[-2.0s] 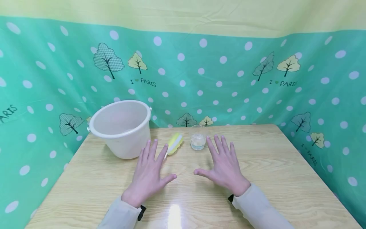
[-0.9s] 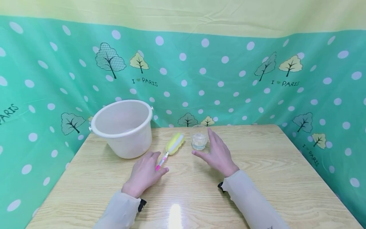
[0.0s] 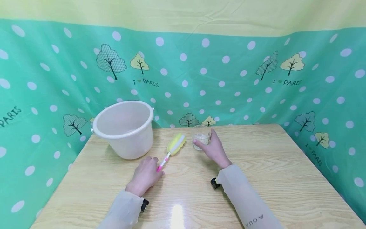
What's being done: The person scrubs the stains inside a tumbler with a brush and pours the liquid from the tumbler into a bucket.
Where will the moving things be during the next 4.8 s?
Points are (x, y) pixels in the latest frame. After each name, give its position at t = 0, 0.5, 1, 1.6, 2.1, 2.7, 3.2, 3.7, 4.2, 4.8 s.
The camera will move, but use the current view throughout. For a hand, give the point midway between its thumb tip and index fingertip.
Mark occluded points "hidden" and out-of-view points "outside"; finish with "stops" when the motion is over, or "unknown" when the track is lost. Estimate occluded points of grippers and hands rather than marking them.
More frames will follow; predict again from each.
yellow sponge brush with pink and white handle: (164, 161) (164, 161) (164, 161) (159, 158) (157, 155) (157, 155) (157, 155) (157, 151) (158, 149) (161, 148)
left hand: (158, 172) (155, 176) (153, 175) (148, 169) (147, 165) (149, 163) (150, 162) (151, 160) (151, 157) (156, 155)

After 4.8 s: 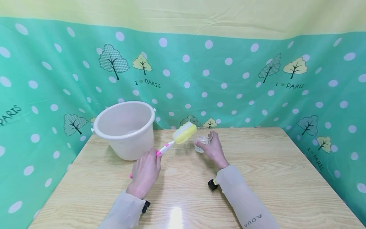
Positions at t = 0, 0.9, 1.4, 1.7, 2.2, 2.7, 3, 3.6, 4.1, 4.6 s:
yellow sponge brush with pink and white handle: (164, 150) (170, 147) (170, 144) (170, 142) (171, 138) (172, 136) (174, 131) (179, 123) (184, 119) (191, 115)
left hand: (157, 157) (163, 154) (163, 150) (163, 147) (165, 142) (167, 138) (170, 134) (171, 124) (178, 120) (186, 111)

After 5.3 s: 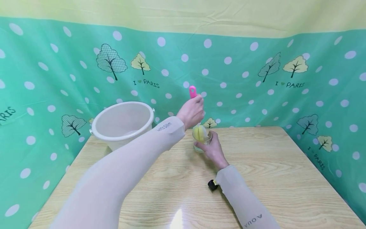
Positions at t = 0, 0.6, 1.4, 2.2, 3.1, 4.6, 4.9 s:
left hand: (193, 111) (197, 118) (197, 113) (194, 116) (200, 116) (200, 120) (199, 119)

